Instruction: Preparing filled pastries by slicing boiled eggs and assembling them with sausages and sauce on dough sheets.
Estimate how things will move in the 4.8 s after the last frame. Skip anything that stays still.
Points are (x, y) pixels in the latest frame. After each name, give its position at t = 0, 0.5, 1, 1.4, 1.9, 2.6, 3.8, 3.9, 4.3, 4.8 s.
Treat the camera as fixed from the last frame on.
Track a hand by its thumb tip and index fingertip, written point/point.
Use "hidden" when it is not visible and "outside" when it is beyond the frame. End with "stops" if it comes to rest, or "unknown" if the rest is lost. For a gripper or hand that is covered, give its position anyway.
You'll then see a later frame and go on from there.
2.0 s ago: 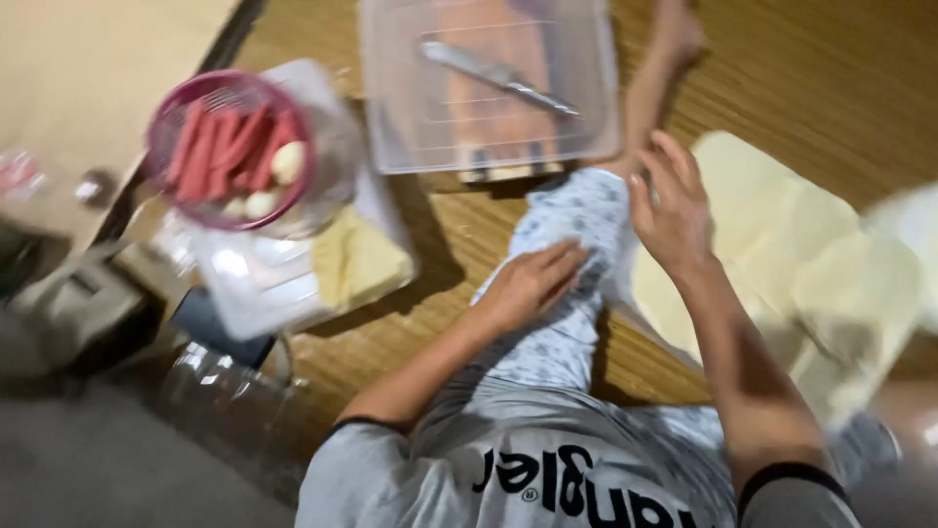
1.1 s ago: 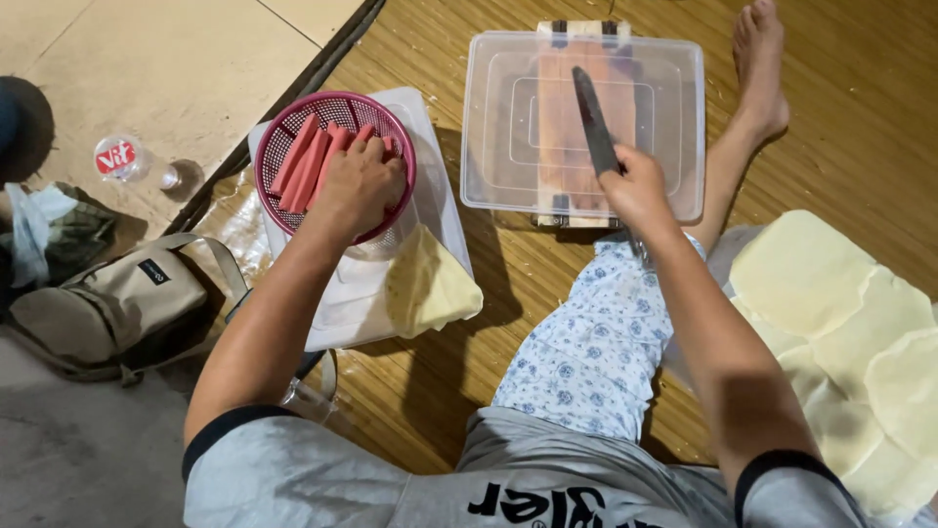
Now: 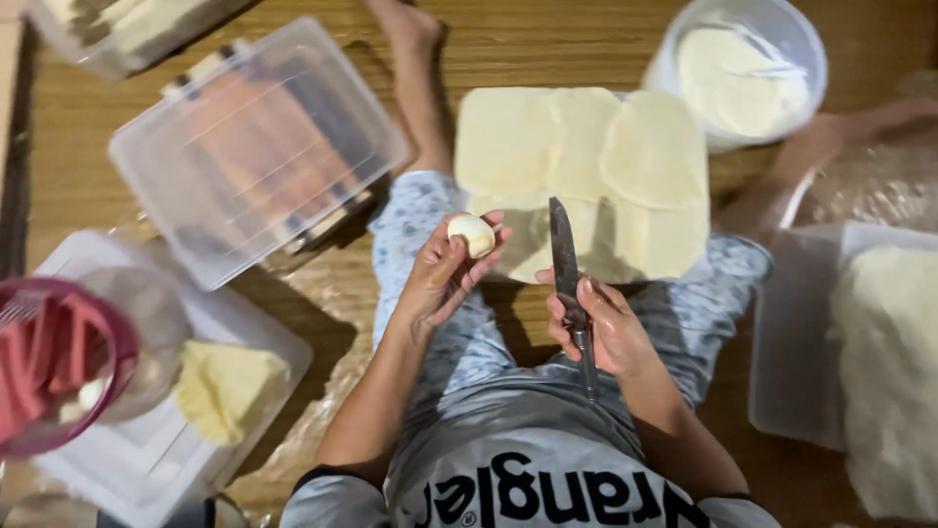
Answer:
metal table knife: (573, 298) (624, 321) (574, 314) (548, 307) (543, 306) (533, 306) stops
peeled boiled egg: (471, 235) (536, 255) (534, 269) (532, 271) (529, 274) stops
left hand: (457, 238)/(469, 210) (525, 258)/(528, 216) (524, 282)/(527, 237) (521, 279)/(521, 241) (519, 280)/(521, 243) (517, 275)/(522, 244) (526, 285)/(521, 243) (529, 288)/(525, 246) (518, 280)/(517, 244) (524, 288)/(520, 242)
right hand: (585, 278)/(546, 272) (618, 319)/(591, 290) (576, 311)/(571, 266) (554, 306)/(550, 260) (552, 310)/(546, 264) (546, 315)/(542, 264) stops

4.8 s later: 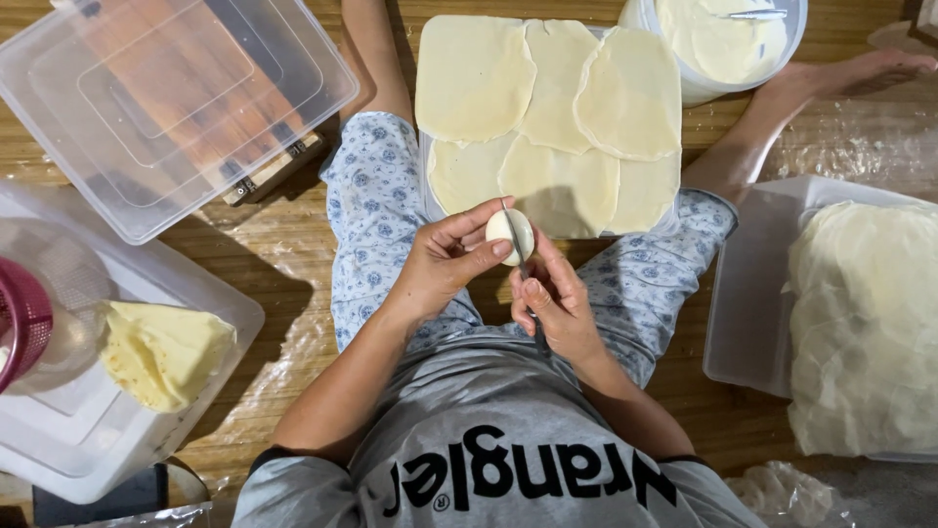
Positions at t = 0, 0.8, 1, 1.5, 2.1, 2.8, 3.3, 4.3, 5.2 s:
metal table knife: (525, 270) (521, 260) (517, 261) (522, 265) (539, 259) (515, 256) (529, 266) (500, 251) (533, 236)
peeled boiled egg: (509, 236) (507, 232) (503, 231) (517, 213) (539, 200) (504, 191) (475, 208) (475, 232) (461, 225)
boiled egg half: hidden hidden hidden (449, 220) (224, 86) (209, 92) stops
left hand: (509, 250)/(504, 198) (505, 244)/(497, 196) (495, 236)/(489, 197) (441, 199)/(461, 190) (236, 86)/(211, 69) (435, 148)/(480, 172) (445, 186)/(473, 192) (483, 244)/(479, 211) (484, 217)/(476, 209)
right hand: (528, 278)/(531, 222) (522, 267)/(530, 214) (520, 263)/(525, 215) (531, 250)/(524, 211) (551, 235)/(540, 203) (528, 215)/(493, 224) (536, 225)/(500, 256) (500, 261)/(501, 221) (528, 246)/(542, 193)

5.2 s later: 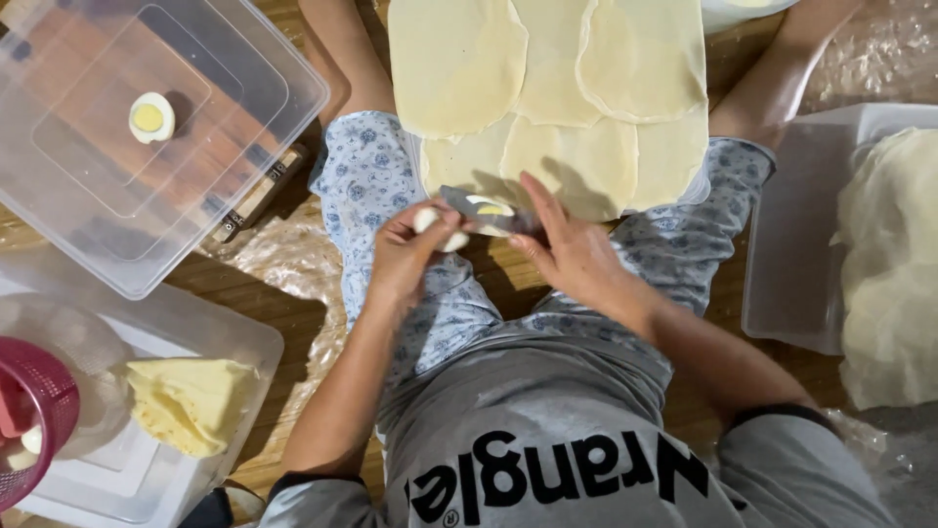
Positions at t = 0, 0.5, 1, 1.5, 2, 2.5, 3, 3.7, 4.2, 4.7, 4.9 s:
metal table knife: (520, 224) (543, 231) (533, 247) (562, 249) (510, 238) (520, 243) (571, 240) (633, 222) (638, 229) (646, 233) (605, 234)
peeled boiled egg: (437, 227) (465, 214) (443, 189) (420, 161) (483, 213) (491, 218) (537, 223) hidden hidden (545, 161) (558, 189)
boiled egg slice: hidden hidden hidden hidden hidden hidden (561, 214) (593, 203) (589, 193) (609, 192) (609, 192)
left hand: (460, 216)/(451, 206) (485, 225)/(485, 214) (479, 208)/(480, 203) (461, 155)/(442, 120) (493, 228)/(490, 181) (499, 228)/(502, 183) (545, 234)/(548, 200) (584, 212)/(590, 195) (578, 204)/(577, 193) (572, 142)/(560, 125) (562, 196)/(565, 156)
right hand: (515, 236)/(524, 175) (515, 233)/(514, 175) (517, 254)/(515, 194) (566, 270)/(552, 226) (514, 248)/(508, 204) (523, 255)/(516, 210) (572, 247)/(565, 206) (608, 226)/(611, 168) (617, 236)/(618, 176) (649, 241)/(642, 196) (609, 227)/(595, 187)

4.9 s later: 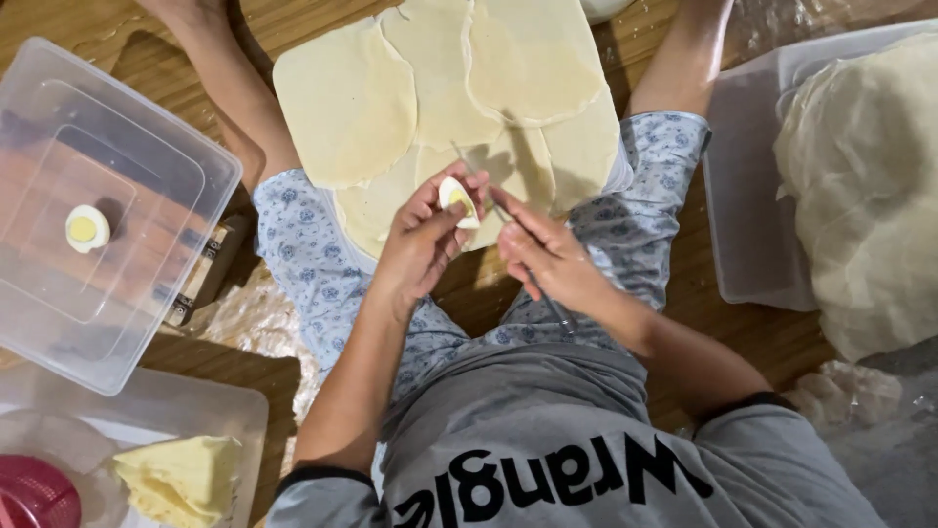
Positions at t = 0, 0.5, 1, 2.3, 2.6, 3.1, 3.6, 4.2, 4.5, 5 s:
metal table knife: (511, 235) (494, 245) (500, 247) (637, 186) (642, 192) (640, 193) (516, 209) (469, 249) (467, 245) (464, 255)
peeled boiled egg: (457, 201) (463, 209) (467, 213) hidden hidden (478, 172) (447, 194) (429, 208) stops
left hand: (459, 208)/(459, 167) (467, 215)/(467, 171) (469, 216)/(469, 174) (582, 172)/(579, 166) (574, 167)/(568, 158) (486, 132)/(484, 119) (430, 187)/(441, 153) (414, 201)/(423, 158) stops
right hand: (510, 228)/(493, 191) (497, 245)/(483, 207) (497, 248)/(486, 208) (603, 194)/(605, 134) (609, 202)/(610, 142) (611, 202)/(630, 134) (520, 207)/(499, 170) (466, 240)/(447, 255) (463, 234)/(446, 217) (456, 242)/(441, 218)

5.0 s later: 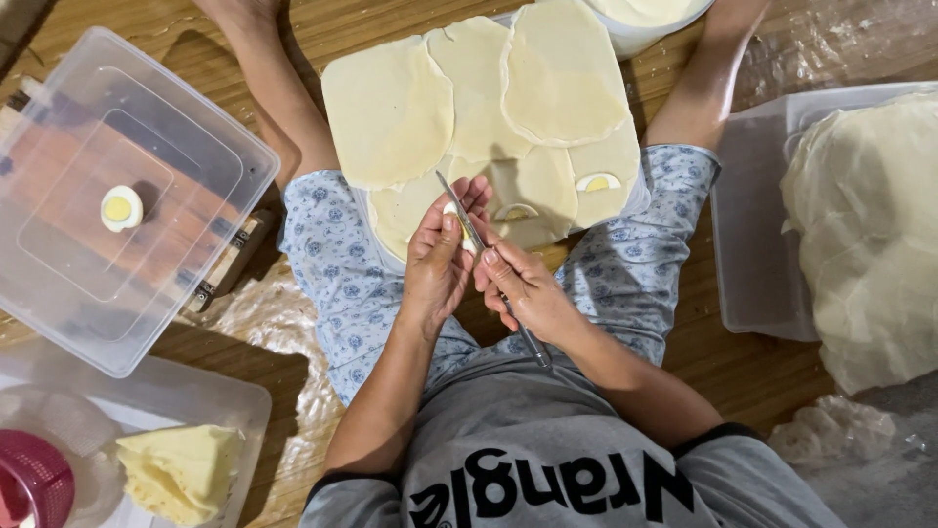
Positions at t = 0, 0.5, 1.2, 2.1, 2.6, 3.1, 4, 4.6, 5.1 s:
metal table knife: (491, 265) (490, 258) (655, 127) (649, 140) (620, 176) (478, 211) (468, 213) stops
peeled boiled egg: (459, 224) (461, 221) (499, 115) (498, 108) (497, 104) (440, 165) (435, 168) stops
boiled egg slice: hidden hidden (597, 98) (580, 115) (572, 92) stops
left hand: (450, 215)/(462, 178) (456, 214)/(471, 175) (526, 94)/(524, 101) (577, 115)/(576, 112) (457, 65)/(506, 70) (407, 148)/(440, 125) stops
right hand: (487, 252)/(470, 230) (487, 251)/(475, 205) (627, 124)/(613, 78) (614, 146)/(615, 84) (627, 172)/(614, 141) (469, 197)/(462, 164) (459, 197)/(448, 170) (470, 195)/(456, 203) (457, 196)/(447, 169)

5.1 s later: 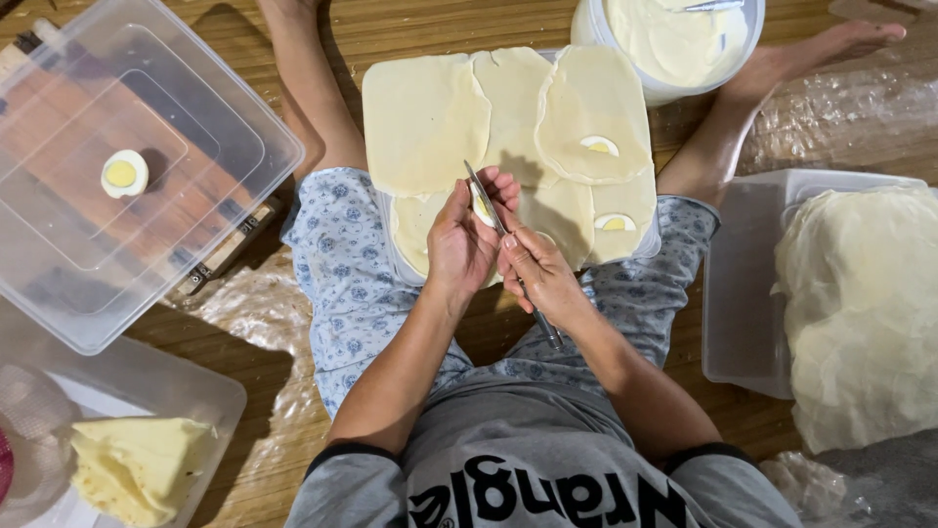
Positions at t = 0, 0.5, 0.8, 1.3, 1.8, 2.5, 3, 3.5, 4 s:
metal table knife: (511, 249) (507, 232) (517, 212) (586, 177) (585, 187) (591, 205) (610, 219) stops
peeled boiled egg: (482, 204) (483, 206) (484, 207) (460, 140) hidden hidden (454, 155) (455, 157) (448, 151)
boiled egg slice: hidden hidden (498, 186) (536, 155) (534, 157) (527, 150) stops
left hand: (460, 183)/(494, 167) (452, 181)/(497, 161) (452, 173)/(497, 152) (494, 146)/(487, 134) (523, 163)/(517, 163) (521, 158)/(517, 146) (467, 177)/(471, 129) (450, 165)/(456, 156) (447, 159)/(451, 146)
right hand: (508, 235)/(496, 205) (506, 239)/(497, 203) (523, 218)/(508, 177) (558, 176)/(558, 124) (554, 184)/(556, 129) (574, 212)/(580, 149) (586, 229)/(608, 161) stops

